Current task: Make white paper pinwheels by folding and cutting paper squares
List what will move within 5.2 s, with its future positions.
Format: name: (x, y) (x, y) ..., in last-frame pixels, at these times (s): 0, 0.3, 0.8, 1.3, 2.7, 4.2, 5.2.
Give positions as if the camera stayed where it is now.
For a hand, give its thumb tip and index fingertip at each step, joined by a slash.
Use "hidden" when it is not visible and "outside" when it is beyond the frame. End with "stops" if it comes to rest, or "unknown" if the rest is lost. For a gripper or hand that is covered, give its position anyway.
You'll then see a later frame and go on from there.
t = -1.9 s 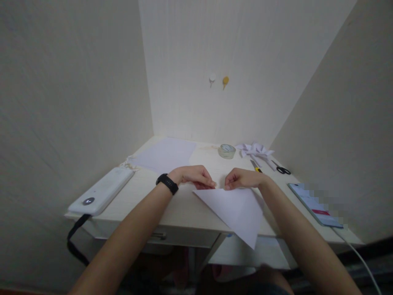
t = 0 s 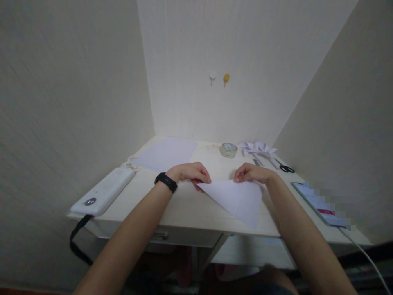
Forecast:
folded white paper sheet: (238, 197) (246, 199) (237, 198) (231, 198) (221, 167) (227, 174) (227, 174)
left hand: (211, 184)/(208, 186) (208, 182)/(206, 185) (215, 166)/(213, 176) (225, 186)/(210, 187) (208, 159)/(206, 161) (210, 167)/(210, 164) (210, 167)/(211, 164)
right hand: (236, 183)/(236, 184) (244, 184)/(242, 184) (236, 184)/(235, 183) (230, 181)/(229, 181) (227, 165)/(227, 163) (227, 171)/(225, 165) (227, 170)/(224, 163)

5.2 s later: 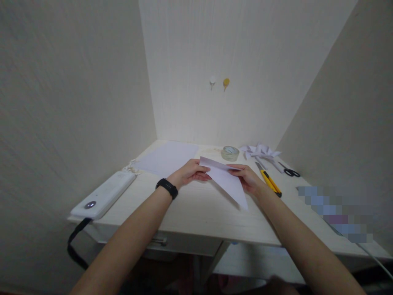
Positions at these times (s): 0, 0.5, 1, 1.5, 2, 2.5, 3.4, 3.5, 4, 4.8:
folded white paper sheet: (228, 178) (225, 172) (226, 175) (230, 180) (223, 169) (208, 163) (218, 171) (219, 170) (219, 173) (218, 152)
left hand: (211, 170)/(212, 168) (211, 169)/(211, 167) (211, 170)/(211, 169) (208, 172)/(214, 166) (205, 153)/(211, 159) (210, 155)/(206, 157) (216, 172)/(212, 171) (216, 173)/(212, 171) (216, 177)/(213, 175) (213, 163)/(210, 161)
right hand: (228, 174)/(225, 166) (228, 171)/(226, 167) (229, 173)/(227, 167) (230, 174)/(227, 168) (230, 166)/(229, 161) (219, 176)/(216, 164) (220, 173)/(221, 164) (222, 173)/(223, 163) (220, 180)/(219, 168) (229, 161)/(231, 160)

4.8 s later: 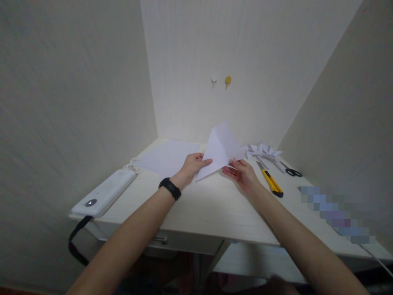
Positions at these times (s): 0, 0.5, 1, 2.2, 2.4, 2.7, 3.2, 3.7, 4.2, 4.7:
folded white paper sheet: (219, 151) (222, 172) (225, 175) (228, 175) (222, 164) (211, 162) (220, 160) (222, 163) (222, 163) (223, 167)
left hand: (214, 162)/(211, 160) (211, 160)/(209, 160) (215, 169)/(214, 167) (209, 160)/(212, 155) (209, 150)/(214, 155) (214, 151)/(210, 153) (216, 161)/(221, 161) (220, 163)/(221, 165) (220, 163)/(222, 165) (221, 164)/(220, 168)
right hand: (230, 160)/(232, 160) (227, 171)/(226, 170) (228, 171)/(225, 167) (232, 169)/(230, 164) (235, 169)/(230, 160) (225, 173)/(219, 161) (223, 162)/(219, 155) (230, 162)/(229, 158) (230, 163)/(230, 160) (232, 158)/(231, 156)

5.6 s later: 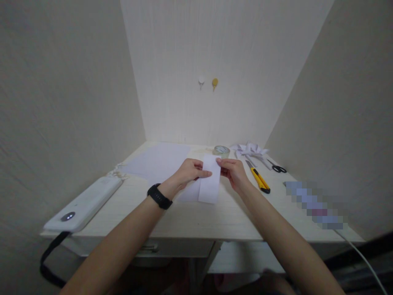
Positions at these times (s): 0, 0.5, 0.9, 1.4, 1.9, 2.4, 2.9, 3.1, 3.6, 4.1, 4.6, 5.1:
folded white paper sheet: (206, 183) (210, 170) (209, 165) (212, 172) (205, 180) (203, 182) (203, 185) (204, 187) (202, 182) (201, 183) (201, 181) (204, 178)
left hand: (214, 175)/(209, 174) (214, 165)/(213, 164) (211, 164)/(214, 162) (214, 169)/(213, 169) (213, 167)/(209, 167) (212, 168)/(206, 170) (213, 171)/(208, 171) (214, 173)/(207, 173) (212, 169)/(202, 170) (209, 168)/(198, 169) (207, 166)/(199, 167) (207, 171)/(209, 174)
right hand: (216, 159)/(218, 165) (218, 160)/(217, 159) (217, 165)/(217, 164) (220, 165)/(222, 165) (213, 162)/(214, 165) (211, 164)/(212, 168) (212, 164)/(213, 168) (213, 164)/(214, 167) (210, 165)/(212, 173) (207, 169)/(210, 175) (208, 171)/(211, 175) (212, 169)/(209, 169)

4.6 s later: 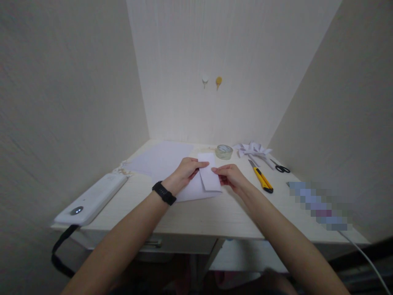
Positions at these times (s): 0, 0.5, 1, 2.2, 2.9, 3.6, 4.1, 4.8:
folded white paper sheet: (204, 179) (208, 177) (207, 179) (209, 185) (211, 194) (211, 195) (209, 191) (210, 206)
left hand: (210, 164)/(202, 165) (210, 169)/(212, 172) (211, 168)/(214, 169) (196, 148)/(201, 164) (203, 170)/(201, 172) (202, 169)/(199, 171) (200, 168)/(199, 170) (206, 186)/(204, 189)
right hand: (211, 170)/(214, 174) (215, 168)/(212, 167) (214, 169)/(211, 169) (213, 176)/(217, 180) (213, 182)/(224, 186) (214, 183)/(224, 187) (214, 183)/(223, 186) (211, 190)/(218, 191)

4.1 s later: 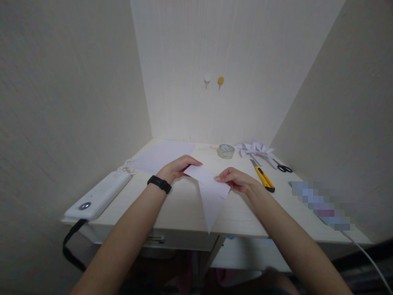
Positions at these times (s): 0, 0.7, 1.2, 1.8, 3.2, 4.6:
folded white paper sheet: (211, 189) (211, 204) (208, 207) (205, 204) (215, 200) (227, 186)
left hand: (202, 167)/(201, 168) (208, 185)/(206, 187) (208, 191)/(205, 191) (205, 188)/(202, 189) (209, 186)/(209, 186) (206, 179)/(205, 180)
right hand: (216, 181)/(225, 185) (212, 188)/(220, 189) (212, 196)/(222, 193) (218, 196)/(221, 198) (215, 185)/(215, 187) (227, 172)/(231, 174)

